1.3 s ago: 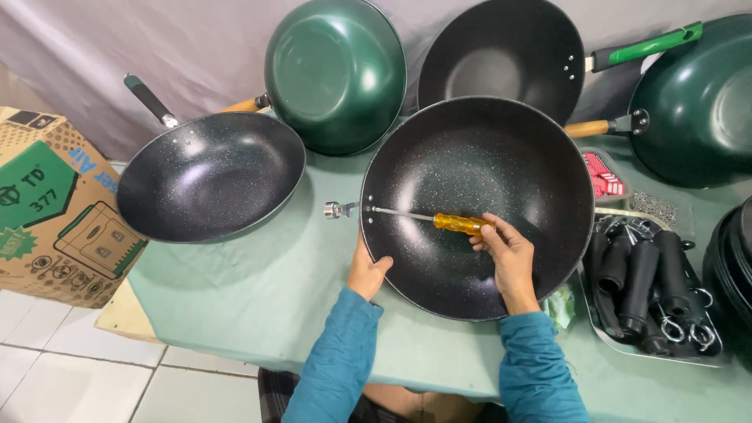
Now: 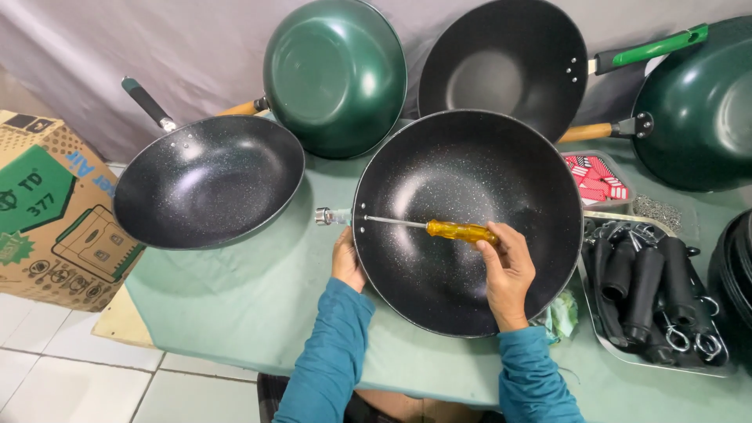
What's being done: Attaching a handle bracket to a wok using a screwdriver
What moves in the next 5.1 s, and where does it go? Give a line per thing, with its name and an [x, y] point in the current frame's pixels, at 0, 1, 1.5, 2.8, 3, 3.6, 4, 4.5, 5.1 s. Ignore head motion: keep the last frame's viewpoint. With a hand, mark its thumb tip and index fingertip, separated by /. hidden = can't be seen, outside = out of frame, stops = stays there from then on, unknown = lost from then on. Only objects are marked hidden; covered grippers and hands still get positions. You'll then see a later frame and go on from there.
left hand: [363, 223]/[364, 221] [358, 222]/[360, 220] [360, 222]/[363, 220] [350, 222]/[360, 221] [349, 224]/[359, 222] [365, 257]/[352, 232] stops
right hand: [483, 241]/[492, 223] [488, 241]/[488, 222] [484, 238]/[491, 218] [498, 239]/[493, 224] [498, 238]/[491, 223] [496, 239]/[489, 224] [494, 238]/[487, 224] [492, 239]/[484, 225] [487, 240]/[483, 226]

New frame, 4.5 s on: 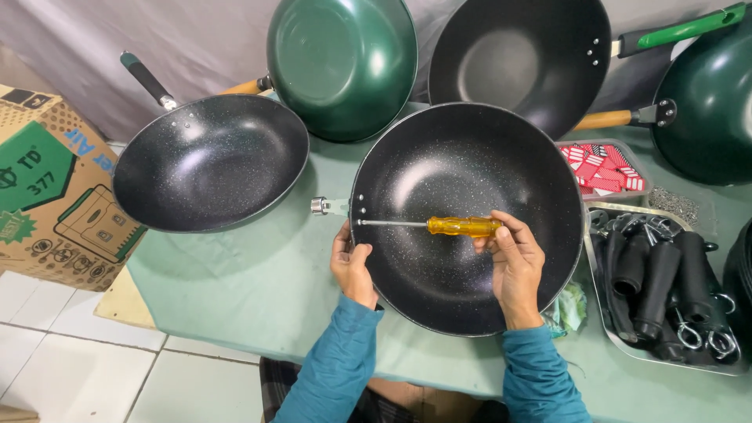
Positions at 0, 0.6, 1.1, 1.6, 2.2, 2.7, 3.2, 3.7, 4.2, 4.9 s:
right hand: [503, 228]/[495, 213] [497, 229]/[493, 215] [488, 230]/[489, 207] [490, 230]/[495, 216] [498, 226]/[491, 231] [495, 230]/[494, 207] [499, 226]/[491, 221] [495, 231]/[497, 214] [490, 235]/[494, 212] [492, 230]/[496, 207]

